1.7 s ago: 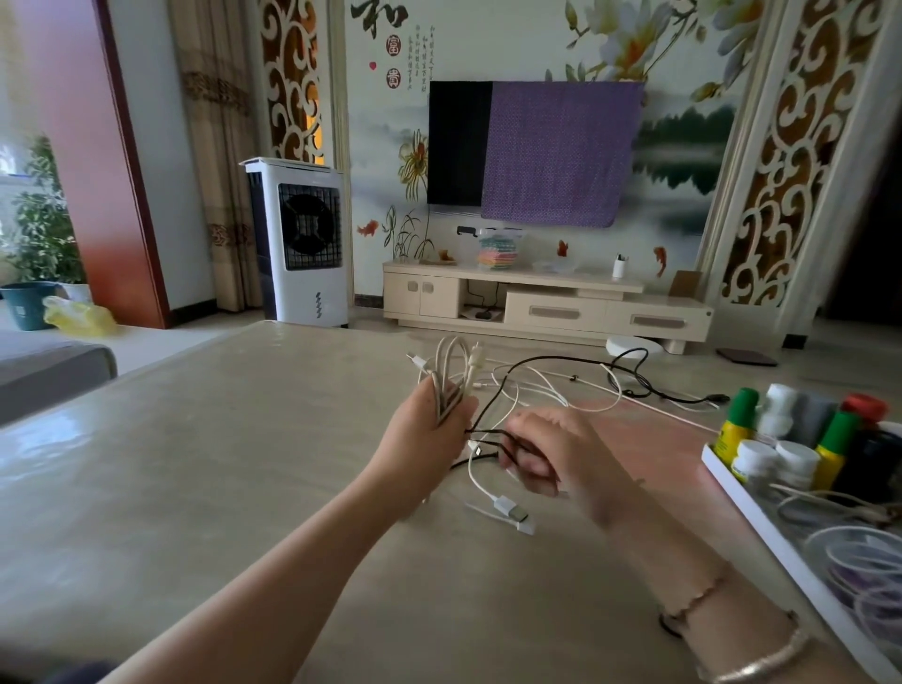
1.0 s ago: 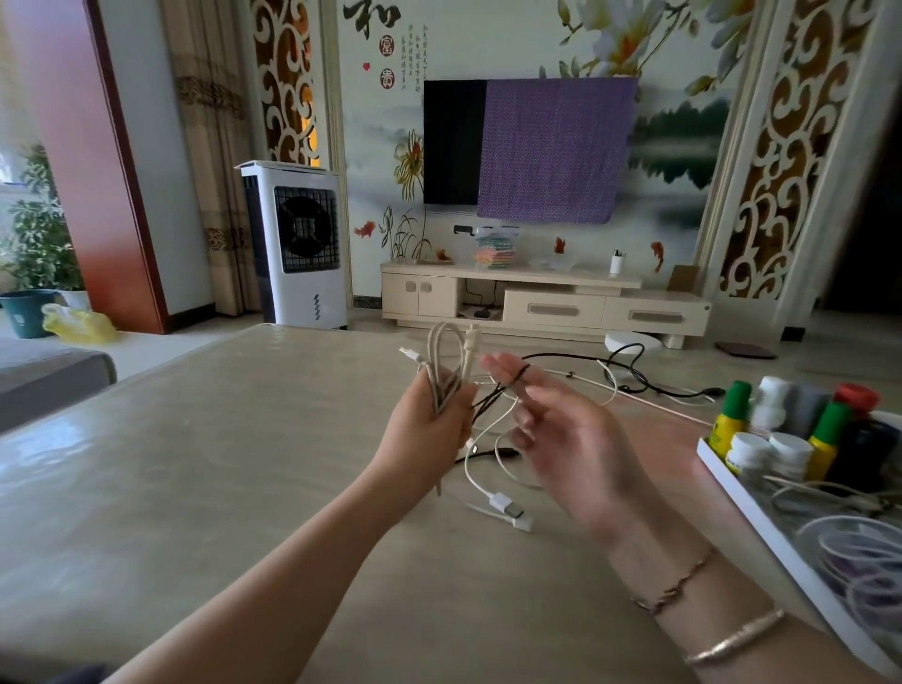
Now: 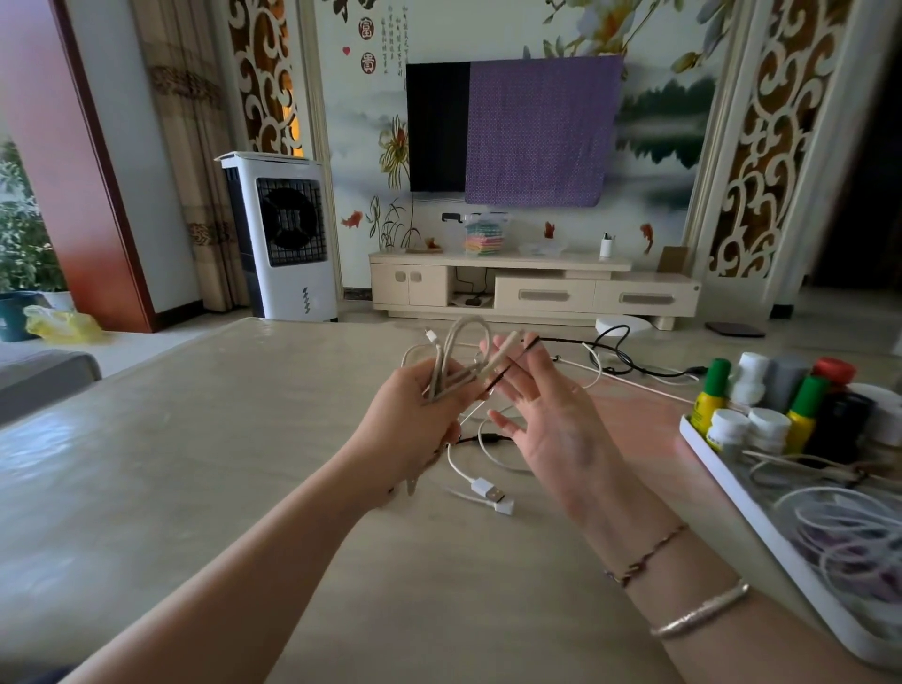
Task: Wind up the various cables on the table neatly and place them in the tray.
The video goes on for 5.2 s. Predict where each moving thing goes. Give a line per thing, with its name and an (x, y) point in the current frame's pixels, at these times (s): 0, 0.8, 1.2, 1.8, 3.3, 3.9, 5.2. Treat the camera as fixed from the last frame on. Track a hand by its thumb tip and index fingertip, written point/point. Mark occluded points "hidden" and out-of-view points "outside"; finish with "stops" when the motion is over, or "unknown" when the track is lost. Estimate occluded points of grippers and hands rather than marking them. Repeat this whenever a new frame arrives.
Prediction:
beige charging cable: (457, 375) (487, 467) (477, 456) (477, 403) (480, 412) (640, 373) outside
black elastic band: (510, 365) (475, 440) (466, 456) (468, 412) (482, 410) (617, 377) hidden
left hand: (480, 379)/(477, 391) (488, 486)/(462, 510) (484, 477)/(470, 482) (492, 420)/(489, 416) (472, 395)/(486, 407) (630, 419)/(616, 379) (520, 426)/(539, 434)
right hand: (527, 342)/(488, 341) (470, 399)/(469, 400) (462, 430)/(471, 437) (481, 416)/(470, 397) (516, 387)/(503, 382) (694, 320)/(641, 358) (631, 427)/(618, 428)

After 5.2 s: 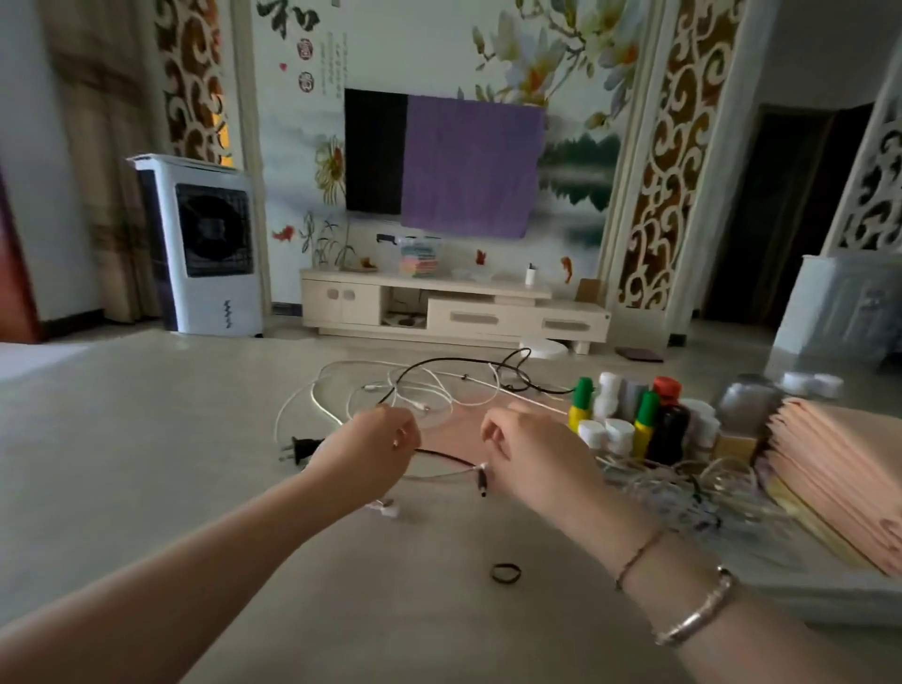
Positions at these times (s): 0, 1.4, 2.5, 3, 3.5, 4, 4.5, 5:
white charging cable: (420, 394) (395, 417) (369, 467) (383, 425) (401, 381) (403, 390) (360, 392) (350, 408)
left hand: (402, 435)/(419, 442) (343, 426)/(355, 427) (340, 434)/(362, 449) (344, 417)/(366, 428) (339, 400)/(351, 413) (376, 434)/(385, 407) (346, 376)/(355, 390) (329, 392)/(343, 408)
right hand: (492, 433)/(483, 434) (424, 389)/(414, 411) (371, 459)/(381, 456) (393, 417)/(406, 413) (414, 396)/(415, 398) (402, 373)/(410, 374) (393, 451)/(363, 447) (417, 416)/(400, 408)

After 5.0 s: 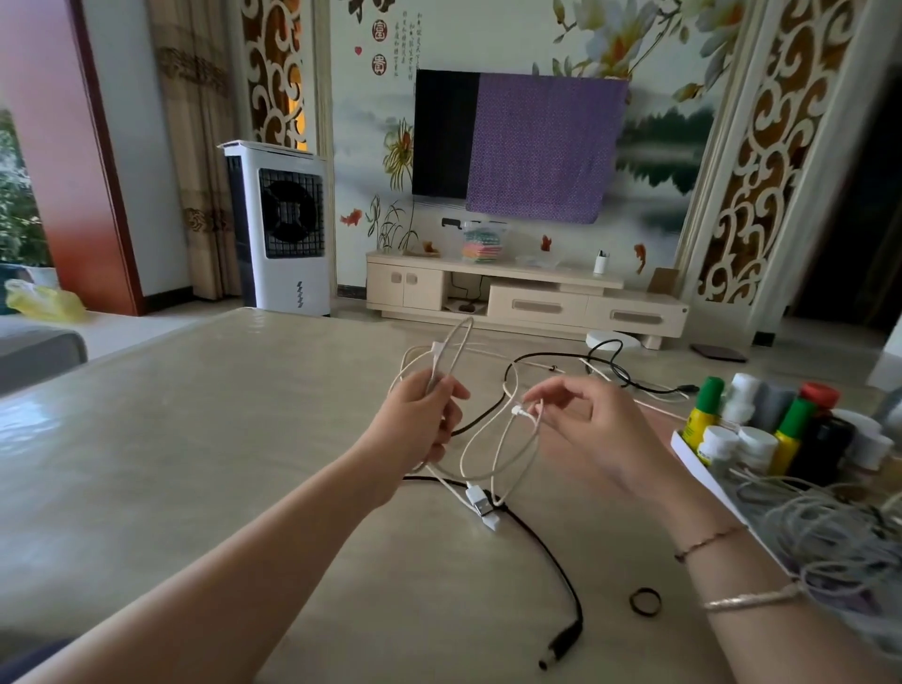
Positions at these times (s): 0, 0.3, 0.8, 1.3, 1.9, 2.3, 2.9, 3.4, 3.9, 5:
white charging cable: (448, 395) (471, 405) (485, 408) (460, 390) (458, 383) (481, 397) (465, 382) (436, 373) (443, 385) (419, 381)
left hand: (448, 379)/(464, 398) (511, 397)/(480, 421) (494, 408)/(497, 428) (463, 371)/(474, 389) (472, 370)/(474, 390) (508, 401)/(494, 399) (492, 378)/(497, 390) (463, 338)/(463, 372) (453, 362)/(463, 385) (435, 361)/(454, 367)
right hand: (539, 411)/(523, 401) (519, 417)/(511, 405) (519, 407)/(522, 407) (543, 363)/(550, 372) (566, 352)/(573, 363) (499, 387)/(510, 397) (506, 382)/(500, 379) (506, 422)/(508, 423) (509, 386)/(502, 388) (488, 417)/(486, 409)

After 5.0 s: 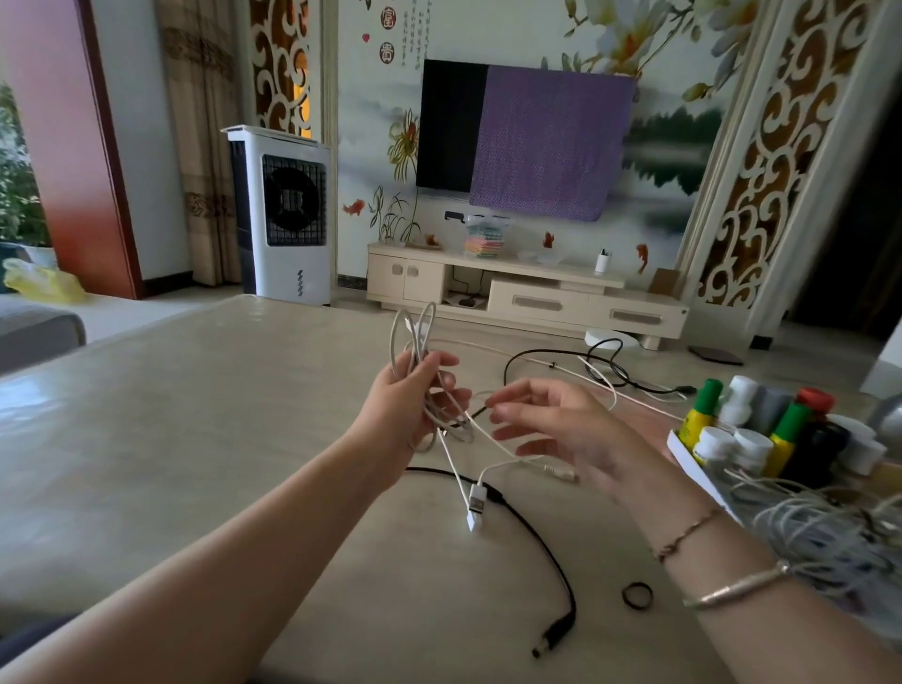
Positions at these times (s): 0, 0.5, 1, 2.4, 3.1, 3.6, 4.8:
white charging cable: (423, 375) (492, 439) (485, 453) (457, 403) (472, 404) (480, 427) (440, 455)
black elastic band: (637, 595) (637, 595) (590, 528) (495, 411) (538, 368) (555, 390) (485, 418)
left hand: (439, 356)/(458, 362) (521, 421)/(532, 444) (533, 437)/(531, 454) (488, 379)/(475, 400) (505, 384)/(492, 400) (523, 423)/(514, 442) (502, 419)/(475, 430)
right hand: (490, 413)/(488, 406) (628, 572)/(611, 558) (599, 522)/(602, 523) (510, 410)/(501, 401) (532, 358)/(522, 374) (562, 347)/(507, 356) (484, 408)/(467, 414)

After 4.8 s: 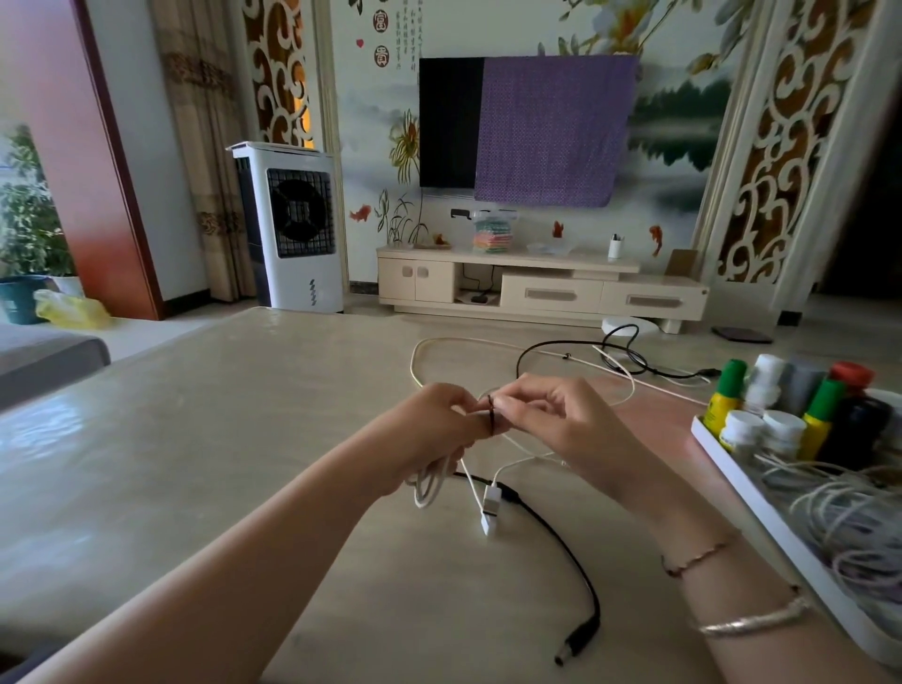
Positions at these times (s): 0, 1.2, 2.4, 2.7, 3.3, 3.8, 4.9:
white charging cable: (448, 454) (491, 388) (766, 407) outside outside outside (826, 499)
black elastic band: (490, 413) (501, 386) (775, 416) hidden hidden hidden hidden
left hand: (511, 414)/(484, 427) (495, 358)/(495, 380) (746, 402)/(717, 393) outside (870, 519)/(893, 491) (873, 536)/(879, 524) (450, 413)/(469, 412)
right hand: (489, 403)/(473, 410) (560, 343)/(564, 383) (828, 362)/(824, 379) outside outside outside (529, 424)/(513, 417)

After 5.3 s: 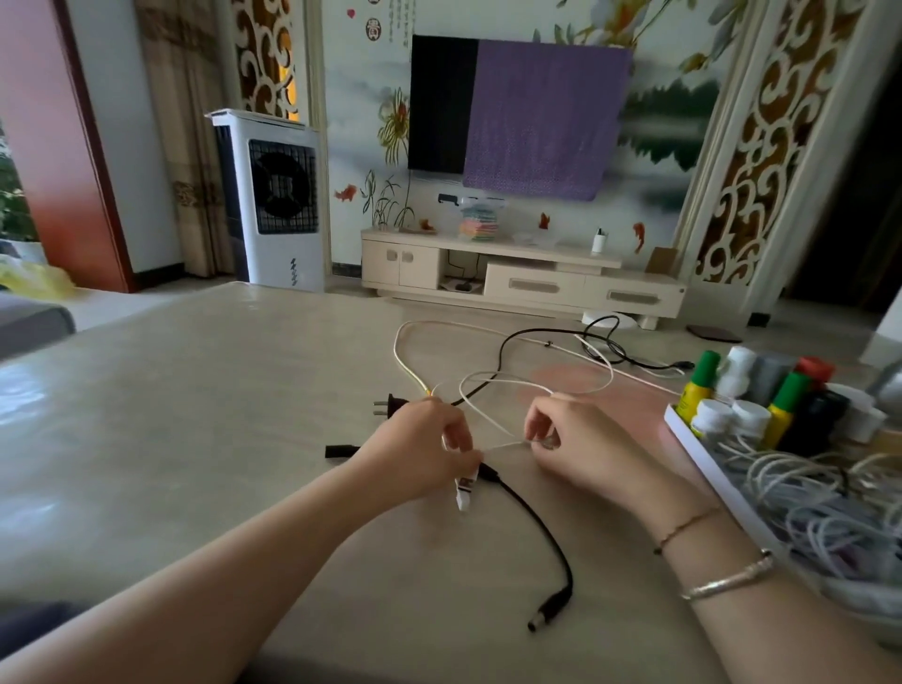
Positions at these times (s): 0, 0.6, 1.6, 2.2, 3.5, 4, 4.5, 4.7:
white USB cable: (505, 434) (489, 376) (503, 398) (497, 402) (477, 359) (465, 364) (419, 373) (412, 373)
left hand: (482, 454)/(467, 452) (469, 383)/(478, 393) (391, 342)/(398, 327) (501, 391)/(476, 383) (447, 349)/(466, 369) (489, 357)/(458, 339) (413, 306)/(415, 329) (402, 306)/(404, 321)
right hand: (539, 441)/(530, 439) (497, 398)/(500, 374) (532, 399)/(506, 367) (496, 376)/(473, 361) (508, 358)/(505, 369) (458, 367)/(448, 374) (526, 403)/(512, 382) (554, 410)/(543, 384)

